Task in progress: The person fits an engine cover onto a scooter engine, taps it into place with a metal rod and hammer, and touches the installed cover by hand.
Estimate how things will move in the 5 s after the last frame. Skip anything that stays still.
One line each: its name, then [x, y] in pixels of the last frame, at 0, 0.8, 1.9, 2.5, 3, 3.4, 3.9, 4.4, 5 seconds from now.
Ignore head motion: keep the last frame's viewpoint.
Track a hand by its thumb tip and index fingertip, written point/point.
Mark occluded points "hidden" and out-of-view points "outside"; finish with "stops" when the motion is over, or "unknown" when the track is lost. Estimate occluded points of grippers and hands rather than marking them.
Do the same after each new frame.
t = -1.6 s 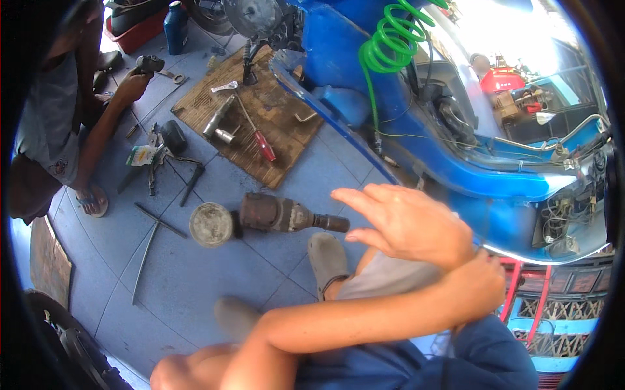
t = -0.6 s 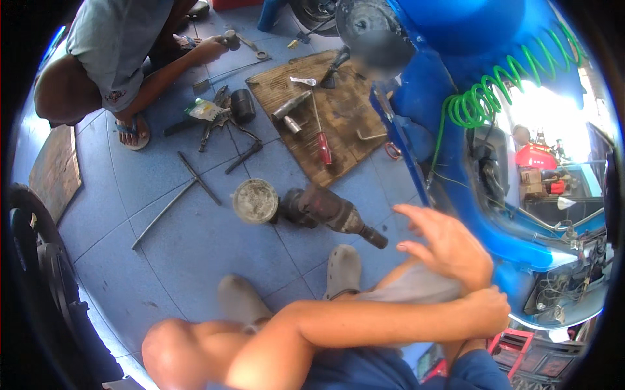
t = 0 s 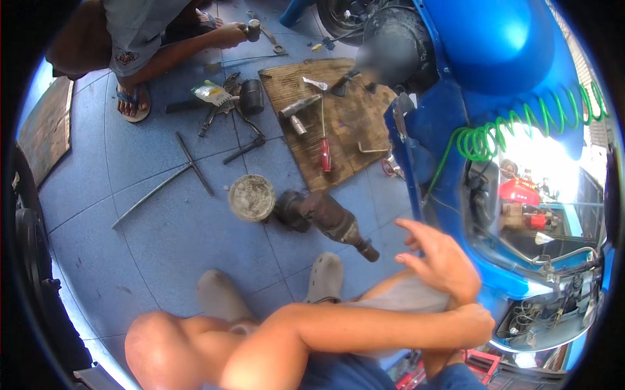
hammer with dark wooden handle: [246, 31] [244, 34] [216, 57] [200, 59] stops
left hand: [475, 341]/[469, 337] [482, 340]/[475, 336] [486, 318]/[484, 314] [494, 314]/[492, 310] [502, 306]/[499, 303] [493, 312]/[493, 308] [491, 317]/[491, 314] [492, 317]/[491, 315] [481, 320]/[478, 319]
right hand: [397, 261]/[401, 222] [401, 259]/[404, 221] [404, 239]/[405, 207] [405, 234]/[409, 205] [405, 235]/[408, 205] [402, 234]/[405, 205] [404, 238]/[407, 207] [407, 239]/[409, 209] [400, 245]/[404, 214]

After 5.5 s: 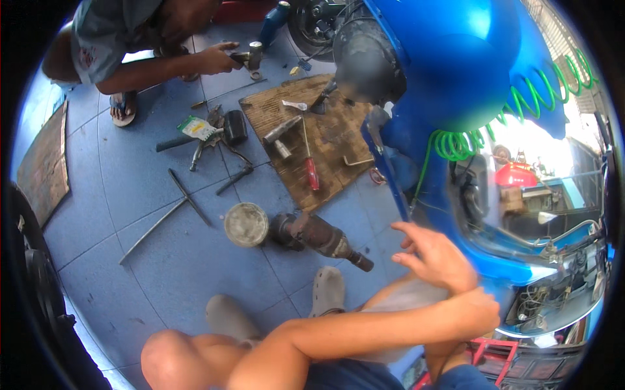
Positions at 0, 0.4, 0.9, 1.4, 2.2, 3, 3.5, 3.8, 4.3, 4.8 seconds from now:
hammer with dark wooden handle: [240, 58] [217, 82] [212, 76] [237, 65] [249, 38] [284, 32] [260, 55] [259, 48] [274, 26] [242, 36]
left hand: [477, 327]/[475, 324] [477, 295]/[479, 284] [466, 313]/[472, 294] [466, 306]/[472, 288] [466, 310]/[474, 292] [468, 305]/[474, 290] [469, 301]/[474, 288] [472, 297]/[471, 288] [470, 300]/[472, 289] [470, 298]/[467, 288]

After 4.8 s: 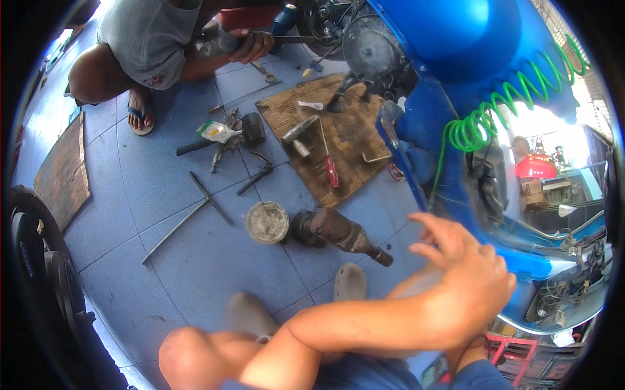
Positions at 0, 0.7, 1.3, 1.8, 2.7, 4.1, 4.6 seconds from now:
hammer with dark wooden handle: [260, 41] [297, 27] [296, 25] [310, 34] [320, 59] [270, 86] [287, 71]

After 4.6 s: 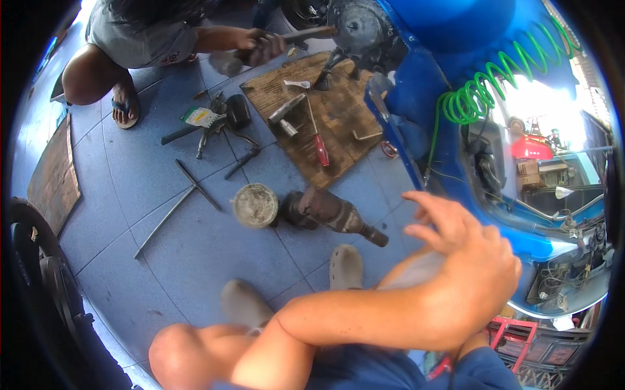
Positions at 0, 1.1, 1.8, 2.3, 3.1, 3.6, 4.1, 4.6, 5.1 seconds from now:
hammer with dark wooden handle: [262, 48] [250, 34] [265, 9] [266, 9] [242, 30] [262, 17] [274, 17] [287, 17] [300, 18]

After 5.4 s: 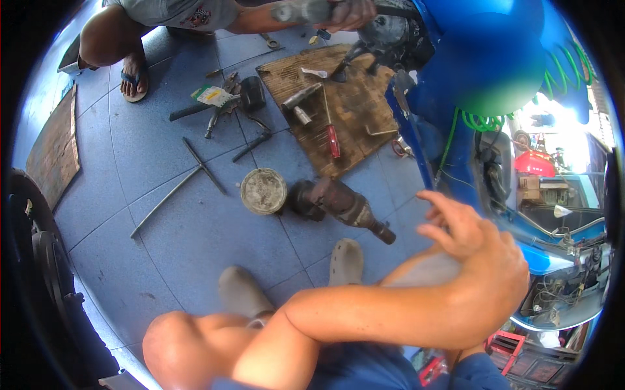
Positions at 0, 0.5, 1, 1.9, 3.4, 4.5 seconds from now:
hammer with dark wooden handle: [337, 11] [305, 31] [280, 2] [267, 38] hidden [283, 19]
left hand: [493, 282]/[494, 272] [493, 282]/[496, 273] [494, 280]/[493, 271] [493, 281]/[495, 274] [500, 293]/[500, 274] [483, 314]/[483, 290]
right hand: [422, 236]/[422, 198] [421, 236]/[421, 198] [421, 236]/[423, 198] [420, 234]/[421, 196] [423, 235]/[422, 197] [419, 272]/[421, 237]

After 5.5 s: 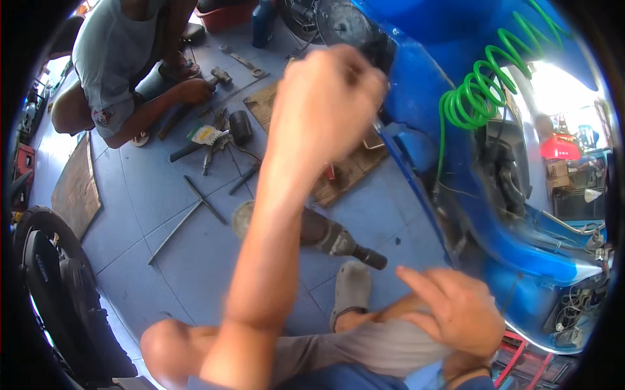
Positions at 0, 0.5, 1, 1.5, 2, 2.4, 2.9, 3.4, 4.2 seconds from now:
hammer with dark wooden handle: [198, 95] [211, 72] [220, 64] [218, 67] [213, 72] [203, 86] [185, 99] [177, 116] [189, 109]
left hand: [399, 109]/[387, 99] [377, 51]/[339, 14] [373, 48]/[365, 23] [373, 47]/[365, 23] [374, 46]/[366, 18] [381, 36]/[362, 14] [377, 35]/[363, 14] [355, 65]/[326, 56] [535, 188]/[528, 178]
right hand: [408, 319]/[408, 272] [404, 291]/[401, 245] [406, 284]/[402, 238] [405, 284]/[402, 238] [405, 287]/[400, 241] [405, 303]/[401, 256] [394, 311]/[389, 265] [392, 270]/[389, 229] [412, 211]/[417, 185]

